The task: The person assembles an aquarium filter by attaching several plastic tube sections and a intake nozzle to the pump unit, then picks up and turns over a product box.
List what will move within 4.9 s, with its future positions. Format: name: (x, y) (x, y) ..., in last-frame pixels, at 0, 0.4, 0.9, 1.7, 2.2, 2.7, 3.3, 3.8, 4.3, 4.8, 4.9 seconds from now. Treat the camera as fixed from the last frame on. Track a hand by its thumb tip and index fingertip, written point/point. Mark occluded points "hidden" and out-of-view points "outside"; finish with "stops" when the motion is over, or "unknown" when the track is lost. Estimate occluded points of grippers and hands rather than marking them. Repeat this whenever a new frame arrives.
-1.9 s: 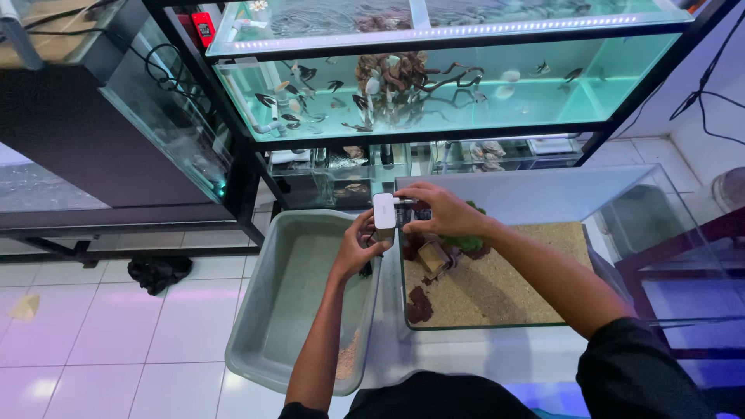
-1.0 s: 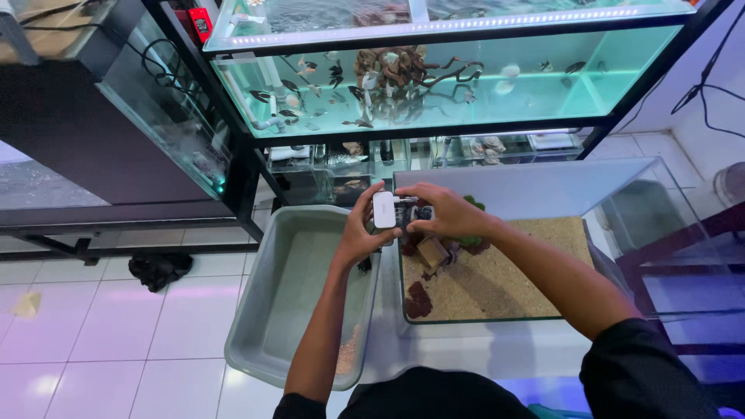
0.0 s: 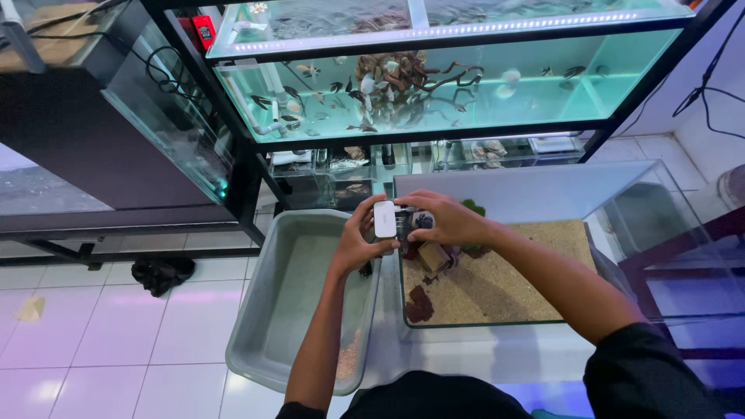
left hand: (402, 247)/(384, 193) (401, 248)/(384, 193) (397, 251)/(379, 190) (393, 254)/(380, 204) (395, 249)/(375, 192) (392, 231)/(387, 206) stops
right hand: (410, 237)/(395, 200) (408, 235)/(395, 200) (410, 235)/(395, 195) (410, 232)/(395, 192) (412, 222)/(400, 193) (416, 218)/(412, 218) (448, 249)/(431, 216) (452, 233)/(443, 224) (447, 233)/(433, 207) (444, 235)/(433, 212) (443, 239)/(428, 207)

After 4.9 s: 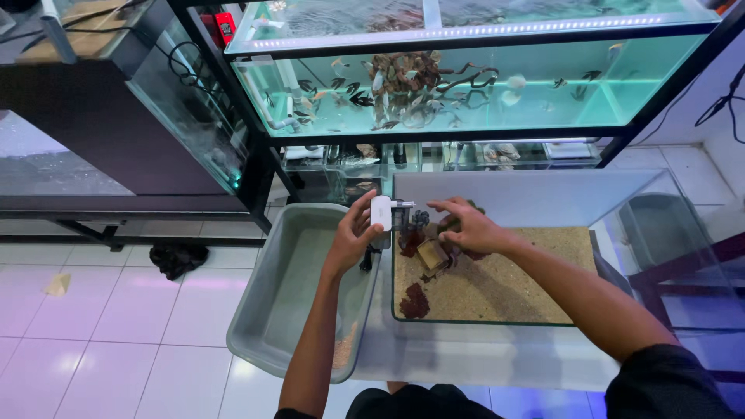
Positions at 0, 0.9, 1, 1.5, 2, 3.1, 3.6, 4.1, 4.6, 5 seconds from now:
left hand: (386, 228)/(374, 191) (385, 234)/(359, 193) (379, 238)/(358, 197) (402, 312)/(387, 249) (450, 356)/(436, 319) outside/(461, 398) outside outside outside/(488, 402) outside
right hand: (440, 239)/(427, 206) (434, 240)/(428, 199) (438, 247)/(430, 197) (475, 300)/(465, 242) (488, 332)/(484, 306) outside/(462, 411) outside outside outside outside

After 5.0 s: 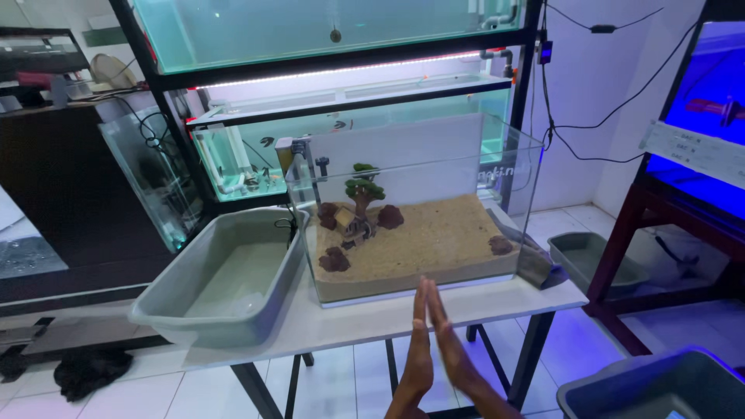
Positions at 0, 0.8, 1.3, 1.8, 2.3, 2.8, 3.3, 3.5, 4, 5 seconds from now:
left hand: (417, 321)/(425, 284) (405, 287)/(412, 267) (398, 288)/(419, 261) (405, 283)/(433, 277) (424, 313)/(437, 300) (436, 316)/(431, 296) (542, 331)/(551, 328) (608, 357)/(621, 358) outside outside
right hand: (442, 330)/(435, 286) (430, 338)/(421, 282) (437, 302)/(435, 274) (435, 315)/(419, 295) (422, 332)/(421, 336) (436, 350)/(437, 314) (542, 370)/(548, 335) (605, 391)/(614, 359) outside outside

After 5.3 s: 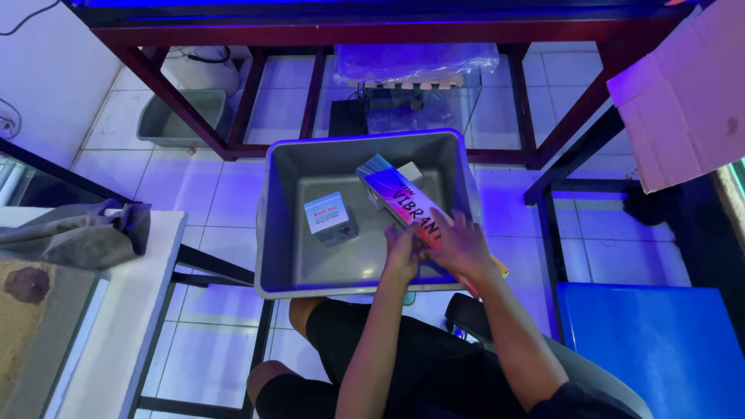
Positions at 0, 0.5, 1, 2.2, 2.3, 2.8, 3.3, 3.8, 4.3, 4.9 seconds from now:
long rainbow VIBRANT box: (423, 219) (417, 216) (342, 212) outside outside outside outside outside outside outside
left hand: (422, 219)/(391, 222) (419, 218)/(403, 216) (349, 223)/(321, 213) outside outside outside outside outside outside outside
right hand: (425, 254)/(430, 209) (423, 253)/(425, 210) (390, 261)/(367, 210) outside outside outside outside (132, 398)/(136, 399) outside outside

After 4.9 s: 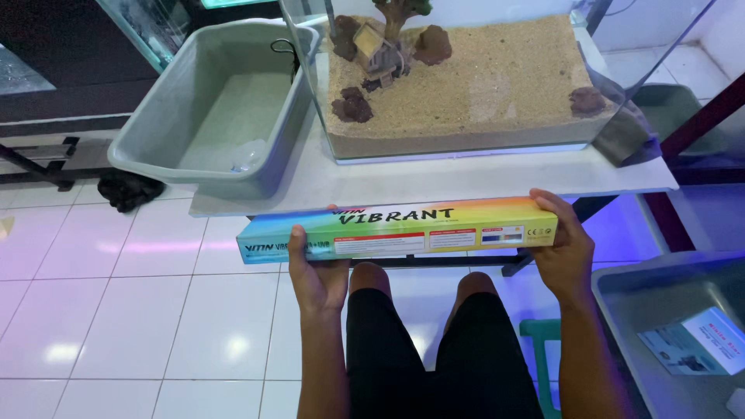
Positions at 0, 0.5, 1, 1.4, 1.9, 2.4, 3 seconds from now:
long rainbow VIBRANT box: (398, 230) (403, 234) (381, 240) (366, 246) (351, 241) (364, 242) (367, 243)
left hand: (295, 226)/(314, 209) (313, 262)/(295, 199) (361, 250)/(339, 205) (317, 234)/(331, 216) (314, 242)/(325, 227) (318, 222)/(341, 215) (325, 224)/(339, 219)
right hand: (517, 233)/(538, 199) (502, 257)/(540, 192) (480, 267)/(533, 204) (455, 308)/(486, 232) (454, 286)/(465, 242) (465, 268)/(460, 239) (462, 268)/(468, 237)

